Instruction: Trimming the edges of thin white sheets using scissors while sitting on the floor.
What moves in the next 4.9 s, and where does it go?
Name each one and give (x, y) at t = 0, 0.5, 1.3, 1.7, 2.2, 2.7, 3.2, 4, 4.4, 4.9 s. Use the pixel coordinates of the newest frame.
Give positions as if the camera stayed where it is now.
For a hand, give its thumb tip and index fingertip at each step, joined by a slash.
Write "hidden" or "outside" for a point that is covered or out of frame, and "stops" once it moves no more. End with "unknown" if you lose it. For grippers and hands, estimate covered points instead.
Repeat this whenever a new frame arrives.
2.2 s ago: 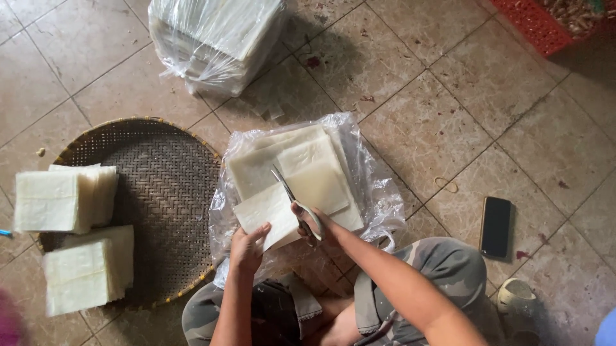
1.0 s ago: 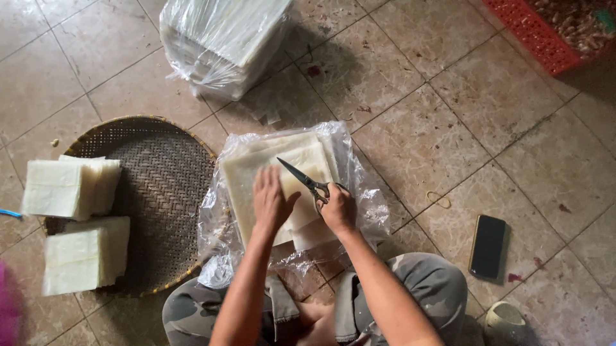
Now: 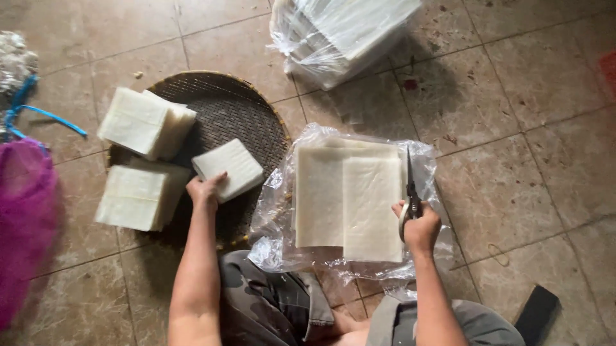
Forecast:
metal scissors: (411, 192) (403, 199) (412, 200) (362, 226) (460, 204) (448, 205) (440, 197) (436, 195) (431, 191) (356, 237)
rectangular bunch of white sheets: (372, 209) (372, 209) (390, 203) (340, 197) (365, 202) (365, 206) (367, 199) (363, 199) (345, 196) (326, 166)
left hand: (226, 170)/(212, 173) (296, 195)/(289, 193) (351, 210)/(330, 185) (331, 206)/(329, 183) (333, 210)/(329, 203) (333, 206)/(330, 203) (341, 208)/(331, 202) (339, 210)/(331, 206) (320, 203)/(312, 195) (305, 187)/(293, 185)
right hand: (392, 208)/(405, 205) (402, 211)/(406, 215) (416, 220)/(419, 219) (392, 219)/(389, 220) (428, 215)/(448, 197) (421, 207)/(433, 211) (415, 203)/(426, 205) (411, 201)/(423, 204) (409, 204)/(419, 210) (349, 254)/(349, 256)

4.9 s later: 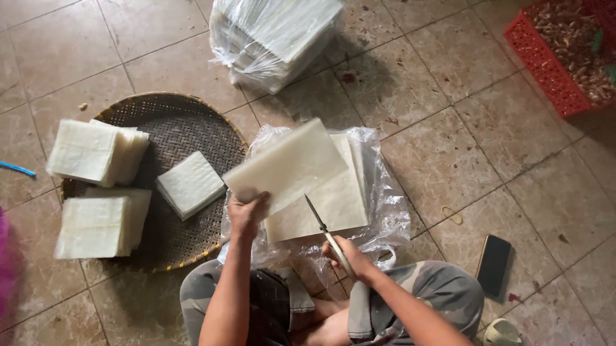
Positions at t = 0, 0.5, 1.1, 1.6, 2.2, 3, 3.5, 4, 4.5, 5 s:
metal scissors: (324, 230) (321, 223) (321, 226) (323, 224) (321, 216) (323, 208) (320, 196) (318, 196) (362, 184) (346, 183)
rectangular bunch of white sheets: (286, 168) (305, 177) (304, 178) (311, 193) (313, 204) (313, 202) (312, 201) (310, 201) (313, 199) (329, 192)
left hand: (267, 191)/(255, 191) (281, 202)/(272, 199) (283, 204)/(275, 198) (293, 210)/(281, 204) (291, 219)/(280, 210) (291, 217)/(279, 207) (292, 217)/(281, 207) (291, 214)/(280, 206) (308, 209)/(297, 204) (330, 200)/(304, 192)
right hand: (320, 246)/(322, 249) (313, 237)/(318, 245) (313, 239)/(325, 252) (311, 234)/(322, 251) (319, 216)/(317, 240) (317, 204)/(319, 232) (321, 190)/(314, 215) (314, 194)/(315, 217) (344, 191)/(356, 198) (347, 202)/(359, 198)

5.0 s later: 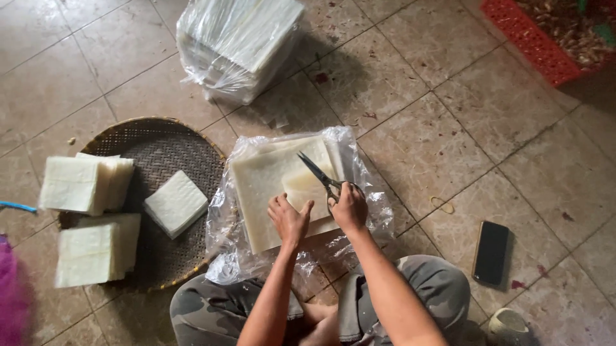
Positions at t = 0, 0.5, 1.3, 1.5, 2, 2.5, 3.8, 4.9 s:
rectangular bunch of white sheets: (308, 192) (306, 196) (213, 187) (163, 203) (178, 203) stops
bunch of translucent white sheets: (269, 187) (269, 187) (269, 187) (269, 187) (269, 187) (269, 187) (218, 211) (245, 207)
left hand: (312, 201)/(286, 195) (298, 192)/(284, 194) (210, 199)/(197, 191) (156, 210)/(144, 210) (169, 210)/(149, 211) (259, 219)/(237, 206) (289, 230)/(259, 206) (267, 222)/(256, 210)

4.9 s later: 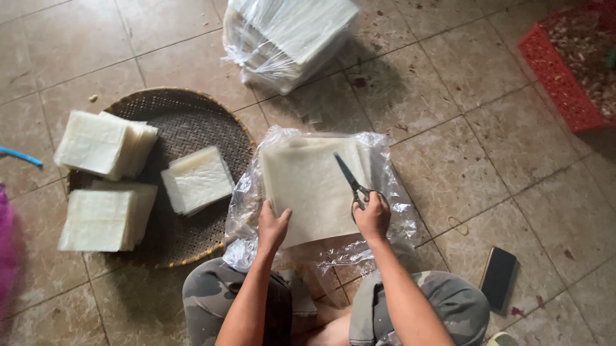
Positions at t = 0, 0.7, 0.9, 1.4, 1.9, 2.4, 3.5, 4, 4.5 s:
metal scissors: (354, 185) (361, 250) (338, 268) (327, 245) (329, 243) (331, 238) (331, 228) (326, 217) (327, 208)
bunch of translucent white sheets: (313, 192) (302, 181) (297, 168) (305, 174) (311, 180) (317, 188) (313, 201) (312, 206) (317, 209)
left hand: (287, 214)/(278, 200) (269, 203)/(262, 186) (265, 201)/(258, 185) (272, 212)/(267, 198) (280, 215)/(274, 201) (285, 223)/(280, 205) (282, 219)/(277, 209) (281, 223)/(275, 211) (284, 228)/(279, 216)
right hand: (356, 204)/(364, 202) (370, 258)/(359, 270) (345, 284)/(333, 289) (337, 262)/(323, 266) (331, 259)/(325, 267) (327, 250)/(329, 262) (340, 223)/(322, 251) (322, 214)/(322, 245) (323, 210)/(323, 238)

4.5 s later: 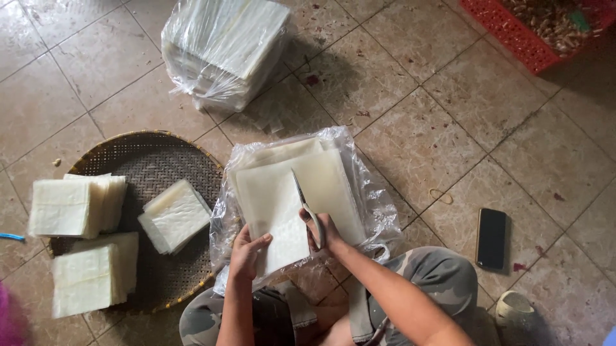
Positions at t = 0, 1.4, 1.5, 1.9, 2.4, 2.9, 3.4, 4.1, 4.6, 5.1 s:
metal scissors: (305, 206) (340, 191) (337, 206) (303, 231) (303, 230) (303, 233) (305, 231) (305, 228) (307, 215) (328, 186)
bunch of translucent white sheets: (299, 208) (264, 194) (254, 188) (269, 193) (272, 192) (281, 201) (288, 206) (289, 214) (266, 223) (303, 202)
left hand: (269, 234)/(262, 224) (252, 232)/(244, 228) (241, 228)/(232, 223) (246, 225)/(242, 224) (247, 223)/(245, 223) (260, 226)/(255, 223) (268, 229)/(261, 225) (271, 233)/(264, 230) (265, 230)/(258, 227) (309, 209)/(291, 207)
right hand: (301, 208)/(308, 235) (341, 216)/(346, 219) (339, 221)/(337, 231) (298, 261)/(308, 251) (298, 255)/(311, 255) (300, 249)/(315, 260) (304, 245)/(313, 257) (303, 231)/(313, 252) (306, 222)/(309, 239) (330, 204)/(336, 201)

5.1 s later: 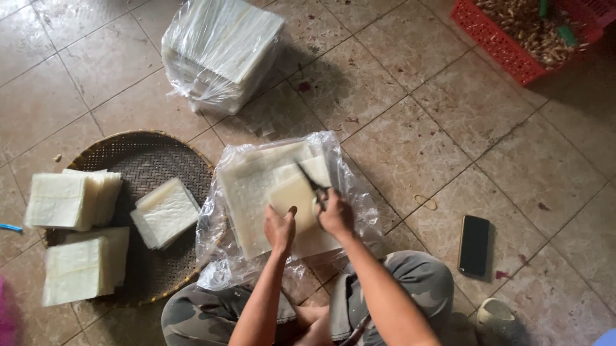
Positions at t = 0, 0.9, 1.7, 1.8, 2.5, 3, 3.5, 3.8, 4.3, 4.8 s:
metal scissors: (317, 187) (309, 191) (327, 185) (327, 184) (340, 181) (333, 190) (334, 195) (318, 208) (311, 208) (302, 238)
bunch of translucent white sheets: (294, 204) (291, 207) (235, 191) (180, 208) (163, 209) stops
rectangular bunch of white sheets: (314, 202) (314, 202) (314, 202) (314, 202) (314, 202) (306, 204) (299, 213) (279, 222) (273, 218) (225, 193)
left hand: (297, 210)/(281, 208) (293, 212)/(272, 209) (233, 215)/(219, 205) (186, 221)/(170, 212) (170, 217)/(149, 213) (303, 240)/(290, 228) (278, 242)/(275, 237) (280, 242)/(279, 243) (270, 235)/(263, 238) (215, 219)/(211, 218)
right hand: (317, 206)/(324, 203) (315, 209)/(320, 208) (318, 204)/(326, 200) (316, 205)/(325, 198) (332, 198)/(342, 196) (335, 209)/(340, 207) (324, 220)/(332, 212) (304, 235)/(311, 232) (297, 232)/(308, 232) (303, 251)/(304, 259)

